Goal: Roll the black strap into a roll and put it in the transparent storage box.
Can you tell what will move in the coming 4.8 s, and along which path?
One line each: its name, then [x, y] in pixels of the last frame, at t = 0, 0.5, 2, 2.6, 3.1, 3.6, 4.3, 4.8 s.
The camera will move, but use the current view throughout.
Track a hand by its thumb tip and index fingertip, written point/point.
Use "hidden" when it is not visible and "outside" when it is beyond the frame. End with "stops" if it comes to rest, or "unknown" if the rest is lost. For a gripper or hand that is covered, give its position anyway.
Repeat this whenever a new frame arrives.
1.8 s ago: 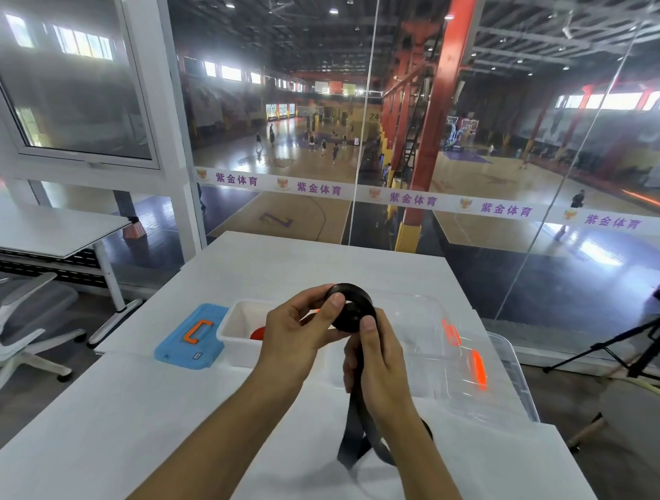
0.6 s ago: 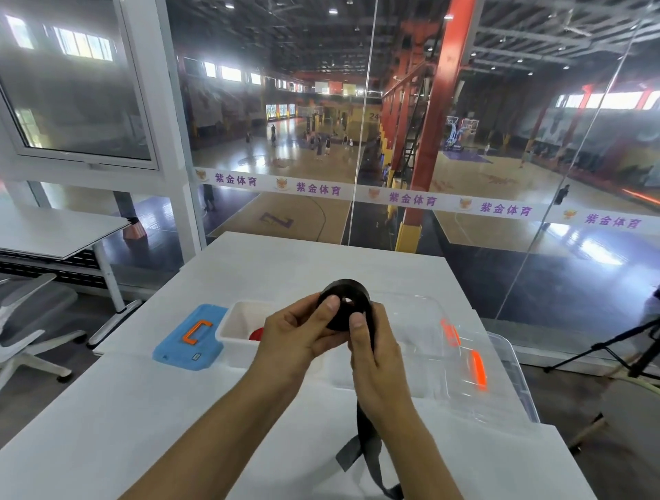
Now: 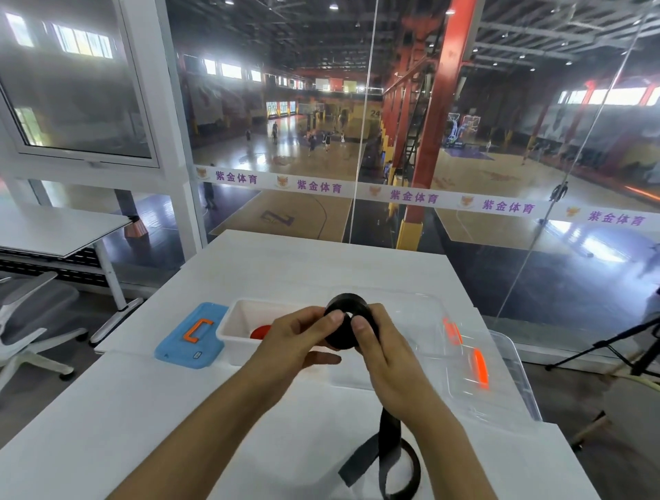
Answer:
black strap: [349, 320] [344, 330] [346, 309] [330, 340] [344, 328] [347, 330] [332, 362] [342, 330]
left hand: [342, 313]/[349, 314] [338, 322]/[342, 309] [337, 302]/[340, 288] [337, 327]/[341, 316] [340, 319]/[341, 304] [341, 320]/[350, 315] [334, 347]/[338, 339] [327, 317]/[334, 303]
right hand: [355, 316]/[347, 325] [349, 323]/[347, 330] [348, 313]/[347, 325] [334, 345]/[346, 351] [344, 335]/[355, 340] [354, 328]/[349, 329] [332, 361]/[343, 362] [343, 343]/[342, 338]

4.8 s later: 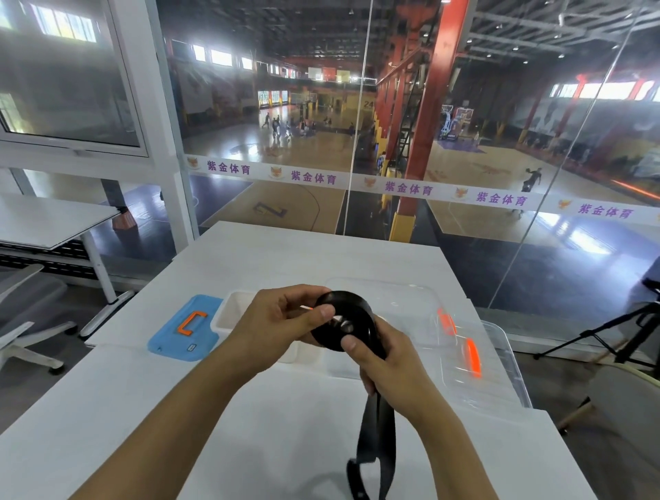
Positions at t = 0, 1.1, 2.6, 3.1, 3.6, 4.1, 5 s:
black strap: [342, 321] [338, 342] [348, 322] [353, 331] [353, 341] [354, 321] [361, 308]
left hand: [328, 308]/[334, 294] [339, 321]/[345, 314] [340, 309]/[347, 305] [344, 319]/[348, 324] [357, 323]/[362, 310] [341, 301]/[342, 292] [356, 290]/[357, 278]
right hand: [344, 334]/[343, 329] [345, 333]/[340, 340] [362, 311]/[356, 319] [365, 321]/[358, 326] [357, 329]/[361, 334] [351, 325]/[353, 330] [375, 308]/[370, 312]

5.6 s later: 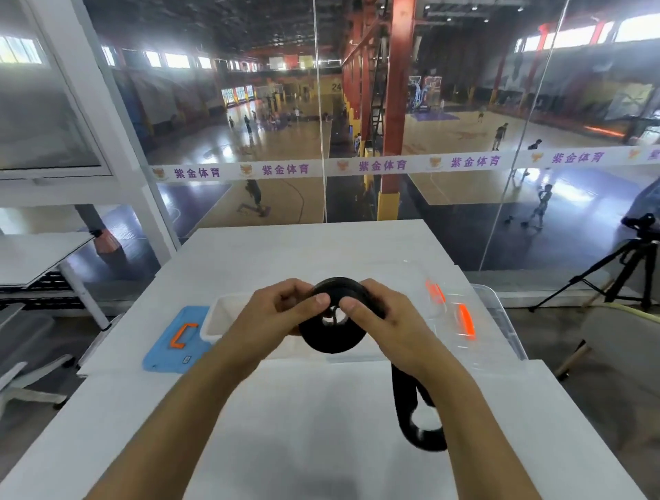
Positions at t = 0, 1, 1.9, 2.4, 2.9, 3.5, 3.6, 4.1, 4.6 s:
black strap: [334, 315] [327, 309] [309, 301] [283, 288] [279, 291] [306, 302] [316, 305] [320, 301] [335, 320]
left hand: [326, 297]/[326, 301] [307, 294]/[318, 293] [301, 279]/[301, 266] [272, 269]/[271, 261] [269, 271]/[266, 261] [298, 287]/[300, 266] [312, 295]/[315, 271] [322, 287]/[320, 266] [326, 305]/[322, 299]
right hand: [340, 299]/[343, 309] [330, 303]/[333, 306] [346, 346]/[341, 327] [379, 334]/[382, 326] [393, 333]/[383, 332] [390, 326]/[377, 329] [386, 296]/[372, 298] [356, 278]/[335, 305] [357, 289]/[350, 315]

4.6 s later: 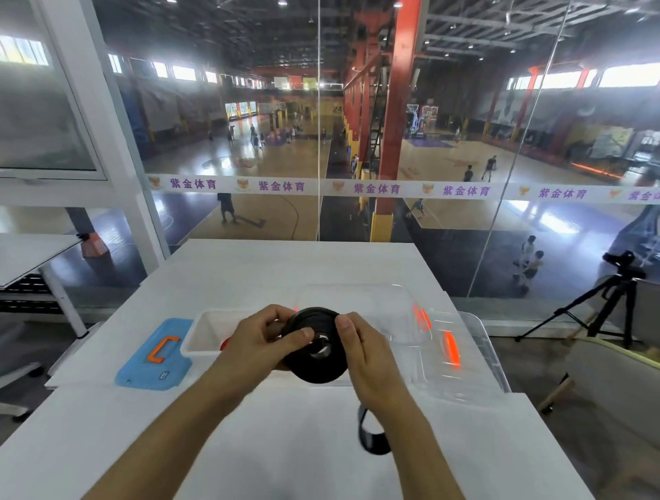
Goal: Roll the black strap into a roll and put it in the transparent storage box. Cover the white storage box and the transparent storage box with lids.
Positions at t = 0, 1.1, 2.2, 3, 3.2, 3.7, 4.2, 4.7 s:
black strap: [318, 345] [322, 348] [319, 378] [332, 324] [337, 327] [342, 345] [340, 340] [347, 337]
left hand: [309, 330]/[307, 323] [306, 342]/[307, 340] [308, 368]/[306, 361] [314, 329]/[314, 322] [310, 343]/[310, 340] [310, 342]/[308, 351] [311, 341]/[309, 343] [265, 333]/[266, 325]
right hand: [342, 315]/[333, 341] [342, 323]/[322, 340] [323, 367]/[332, 351] [333, 313]/[334, 304] [339, 315]/[341, 306] [348, 331]/[342, 322] [340, 320]/[339, 313] [290, 304]/[286, 296]

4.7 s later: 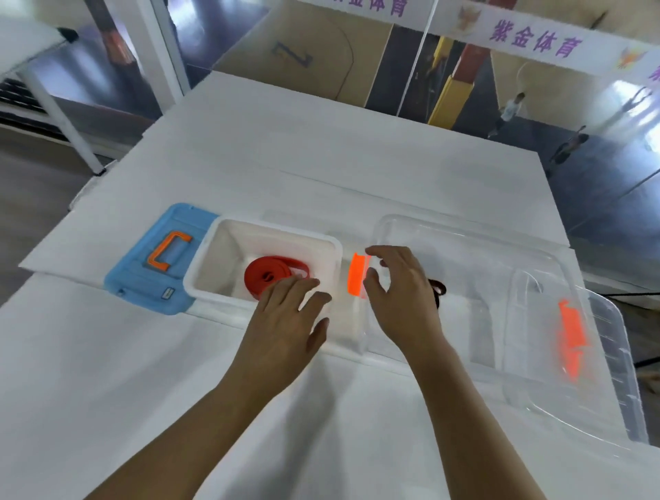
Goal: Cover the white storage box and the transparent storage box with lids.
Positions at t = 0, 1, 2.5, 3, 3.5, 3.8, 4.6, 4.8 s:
blue lid with orange handle: [163, 257] [180, 261] [279, 265] stops
left hand: [319, 319]/[322, 299] [178, 330]/[170, 307] [175, 313]/[193, 291] [195, 288]/[195, 267] [194, 277]/[193, 261] [188, 276]/[187, 252] [219, 265]/[214, 250] [225, 283]/[226, 261]
right hand: [373, 272]/[367, 253] [211, 307]/[205, 292] [276, 321]/[282, 300] [292, 301]/[314, 286] [296, 299]/[320, 278] [314, 296]/[336, 273] [318, 293]/[337, 273] [308, 292]/[322, 271]

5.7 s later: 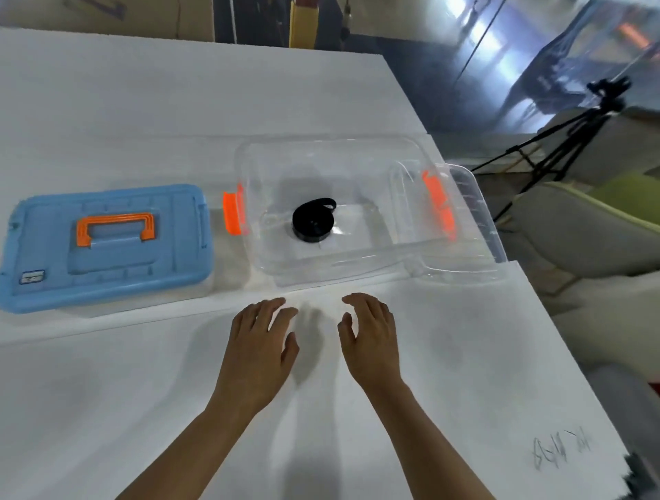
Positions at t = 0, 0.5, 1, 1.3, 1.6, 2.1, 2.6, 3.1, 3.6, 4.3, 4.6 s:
transparent lid with orange handle: [445, 216] [450, 219] [471, 254] [485, 310] [485, 361] [479, 399] [476, 378] [438, 266] [352, 197] [340, 194] [342, 194]
left hand: [285, 340]/[288, 316] [362, 340]/[361, 326] [383, 355]/[382, 340] [415, 372]/[412, 355] [418, 389]/[421, 365] [400, 401]/[383, 365] [394, 405]/[381, 368] [356, 329]/[334, 298] [261, 245]/[242, 231] [255, 214]/[215, 212] [256, 217]/[241, 219]
right hand: [350, 318]/[346, 302] [418, 291]/[430, 263] [458, 317]/[470, 319] [503, 413]/[503, 411] [529, 476]/[531, 452] [569, 491]/[584, 486] [575, 457]/[577, 449] [554, 308]/[552, 301] [463, 206]/[463, 201] [442, 190]/[453, 198] [447, 193]/[443, 208]

